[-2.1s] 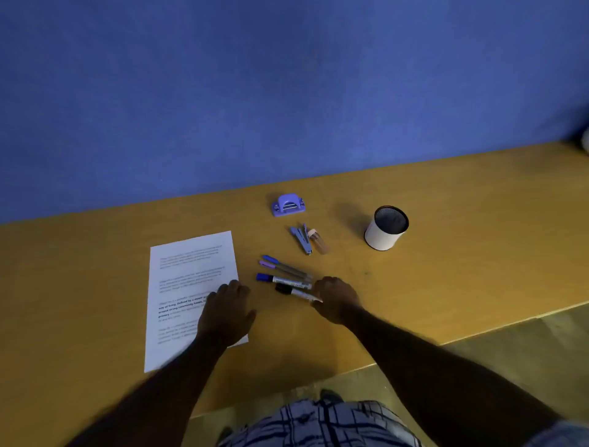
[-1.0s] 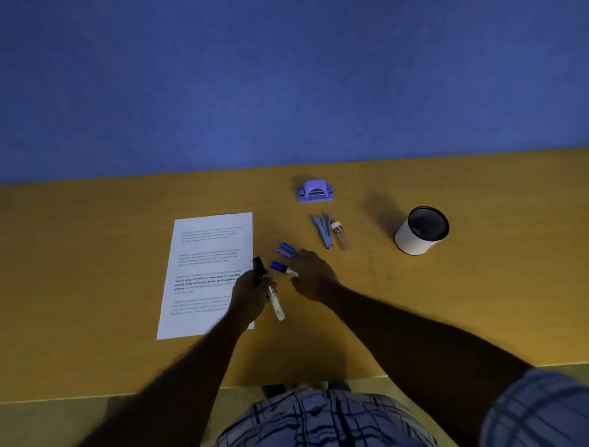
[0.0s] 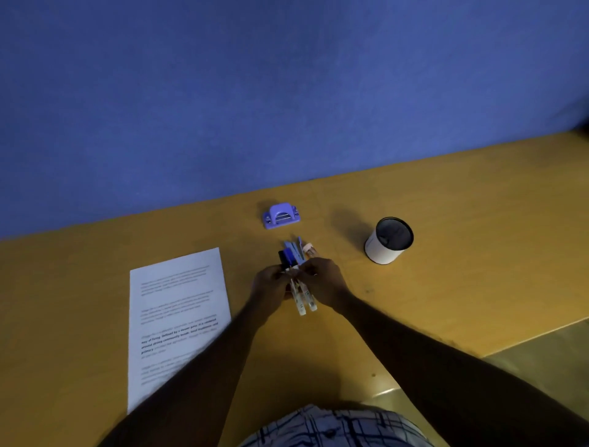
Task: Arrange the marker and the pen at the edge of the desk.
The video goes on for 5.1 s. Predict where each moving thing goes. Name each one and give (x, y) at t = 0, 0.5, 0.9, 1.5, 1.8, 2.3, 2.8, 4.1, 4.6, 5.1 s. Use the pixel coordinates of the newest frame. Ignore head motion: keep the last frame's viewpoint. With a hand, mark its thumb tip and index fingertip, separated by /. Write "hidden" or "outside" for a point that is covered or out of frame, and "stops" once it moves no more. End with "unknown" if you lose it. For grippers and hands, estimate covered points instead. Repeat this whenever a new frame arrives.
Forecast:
black-capped marker: (293, 285) (313, 254) (325, 216) (333, 198) (334, 197) stops
blue-capped marker: (300, 281) (320, 253) (332, 214) (346, 198) (344, 196) (345, 193) (349, 191) stops
blue stapler: (295, 248) (295, 248) (295, 248) (295, 248) (295, 248) (295, 248) (295, 248) (296, 249) (314, 215) (362, 171)
small clear tube with pale cap: (310, 251) (310, 251) (310, 251) (310, 251) (310, 251) (310, 251) (310, 251) (269, 256) (285, 246) (323, 217)
left hand: (294, 270)/(297, 271) (312, 243)/(316, 245) (327, 207)/(328, 209) (334, 190)/(332, 196) (340, 187)/(330, 191) (328, 187)/(323, 187) (282, 217)/(280, 218) (270, 247)/(273, 260) (286, 238)/(289, 250) (327, 205)/(327, 218)
right hand: (293, 270)/(298, 276) (317, 252)/(320, 256) (325, 209)/(332, 216) (347, 195)/(348, 196) (339, 186)/(345, 191) (345, 187)/(350, 189) (323, 216)/(324, 212) (292, 260)/(307, 238) (312, 221)/(321, 219) (361, 178)/(369, 177)

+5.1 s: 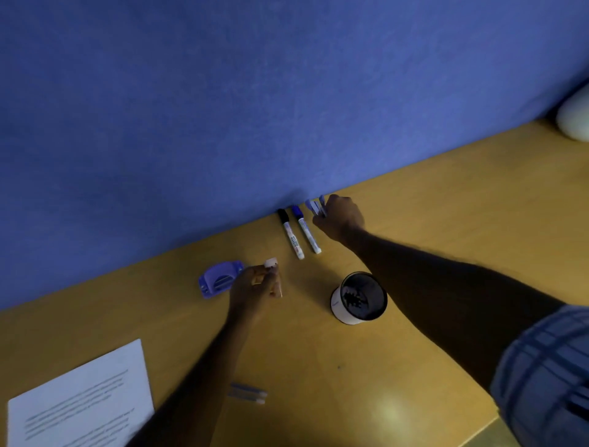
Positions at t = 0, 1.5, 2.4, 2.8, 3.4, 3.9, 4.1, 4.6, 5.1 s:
small clear tube with pale cap: (274, 277) (339, 211) stops
blue-capped pen: (244, 388) (244, 388) (244, 388) (244, 388) (244, 388) (216, 371) (194, 378) (150, 392) (236, 334)
purple-capped pen: (242, 396) (242, 396) (242, 396) (242, 396) (242, 396) (242, 396) (242, 396) (220, 394) (243, 333)
left hand: (276, 265)/(278, 284) (303, 227)/(304, 223) (284, 264)/(279, 256) (237, 320)/(231, 312) (204, 388)/(202, 374) (203, 386)/(208, 383) (197, 370)/(208, 382) (142, 376)/(152, 380) (233, 324)/(240, 327)
right hand: (317, 217)/(327, 213) (336, 199)/(344, 213) (345, 226)/(355, 211) (305, 259)/(308, 243) (242, 384)/(244, 365) (231, 387)/(235, 386) (216, 398)/(220, 397) (235, 400)/(240, 388) (255, 349)/(252, 358)

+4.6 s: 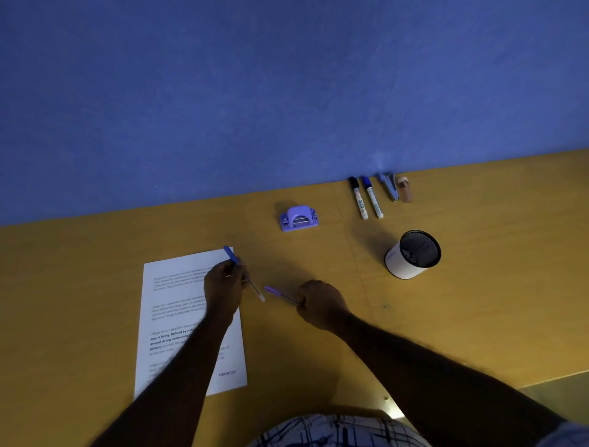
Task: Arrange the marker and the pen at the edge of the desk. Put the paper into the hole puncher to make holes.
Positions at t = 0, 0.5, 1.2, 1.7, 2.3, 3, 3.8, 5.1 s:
blue-capped pen: (245, 274) (313, 249) (364, 195) (371, 194) (366, 198) stops
purple-capped pen: (287, 297) (317, 251) (366, 196) (370, 191) (365, 197) stops
stack of printed paper: (190, 323) (190, 323) (190, 323) (190, 323) (190, 323) (190, 323) (190, 323) (207, 314)
left hand: (241, 261)/(246, 267) (311, 243)/(317, 244) (359, 191)/(364, 194) (359, 199)/(358, 205) (364, 198)/(360, 202) (358, 203)/(353, 193) (268, 280)/(251, 253) (178, 338)/(159, 311)
right hand: (300, 302)/(302, 298) (324, 265)/(321, 270) (365, 204)/(367, 205) (370, 193)/(376, 196) (375, 195)/(378, 194) (377, 199)/(378, 193) (323, 273)/(322, 248) (223, 321)/(240, 310)

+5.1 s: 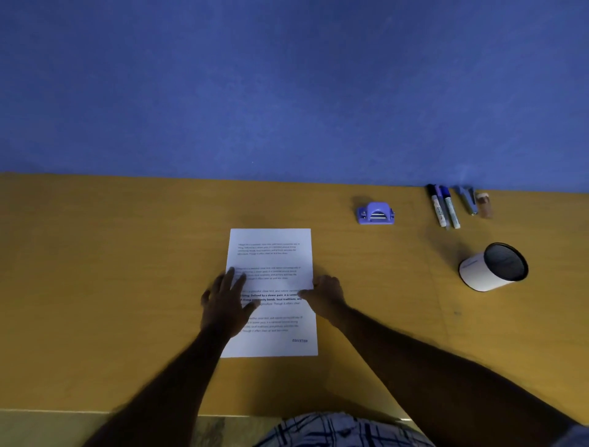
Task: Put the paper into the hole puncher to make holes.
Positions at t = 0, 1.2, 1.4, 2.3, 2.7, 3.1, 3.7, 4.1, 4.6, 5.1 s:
stack of printed paper: (270, 288) (295, 269) (310, 266) (353, 286) (358, 282) (362, 268) (360, 270) (359, 271) (362, 268) (362, 266)
left hand: (259, 299)/(242, 273) (231, 306)/(239, 300) (279, 293)/(282, 285) (314, 288)/(314, 275) (323, 275)/(330, 265) (330, 253)/(330, 251) (329, 258)/(330, 255) (326, 263)/(327, 257) (330, 251)/(329, 248) (327, 252)/(330, 249)
right hand: (299, 294)/(312, 288) (330, 285)/(330, 280) (340, 283)/(340, 277) (426, 270)/(418, 277) (430, 274)/(423, 272) (434, 260)/(428, 257) (431, 259)/(425, 256) (430, 259)/(425, 255) (433, 256)/(431, 251) (433, 256)/(424, 252)

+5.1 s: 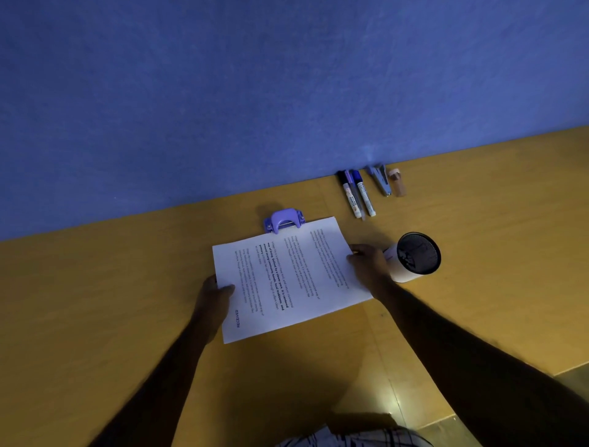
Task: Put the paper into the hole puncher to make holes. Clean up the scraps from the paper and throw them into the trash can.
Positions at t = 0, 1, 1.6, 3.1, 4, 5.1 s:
stack of printed paper: (289, 277) (291, 272) (292, 272) (293, 272) (292, 276) (295, 298)
left hand: (233, 288)/(238, 282) (236, 283)/(232, 275) (238, 281)/(231, 275) (238, 280)/(232, 274) (237, 288)/(232, 280) (245, 323)/(250, 312)
right hand: (352, 258)/(342, 256) (317, 229)/(321, 224) (278, 215)/(290, 212) (279, 212)/(292, 199) (305, 241)/(297, 215) (306, 334)/(306, 317)

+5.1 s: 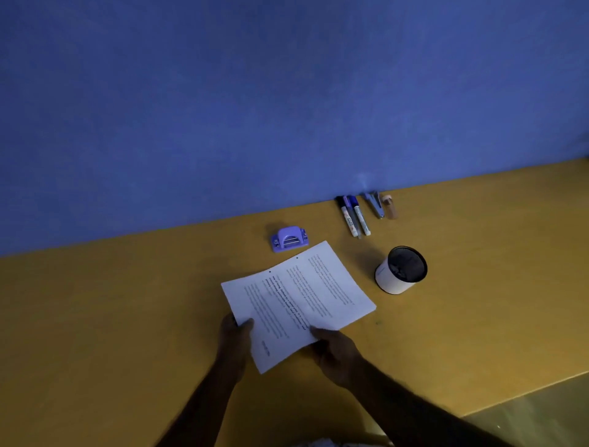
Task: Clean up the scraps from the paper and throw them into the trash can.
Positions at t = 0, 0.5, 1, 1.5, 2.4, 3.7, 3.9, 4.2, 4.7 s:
stack of printed paper: (296, 301) (305, 302) (304, 254) (291, 253) (285, 267) (284, 227) (284, 234) (287, 240) (288, 278)
left hand: (251, 323)/(255, 315) (235, 305)/(235, 287) (261, 283)/(259, 264) (269, 277)/(259, 260) (253, 265)/(251, 254) (224, 283)/(216, 251) (231, 280)/(223, 258) (242, 284)/(230, 262) (251, 287)/(241, 281)
right hand: (306, 331)/(306, 320) (327, 330)/(324, 317) (331, 276)/(334, 251) (320, 265)/(328, 238) (326, 276)/(336, 253) (344, 249)/(341, 231) (347, 250)/(345, 232) (342, 257)/(341, 240) (333, 263)/(333, 259)

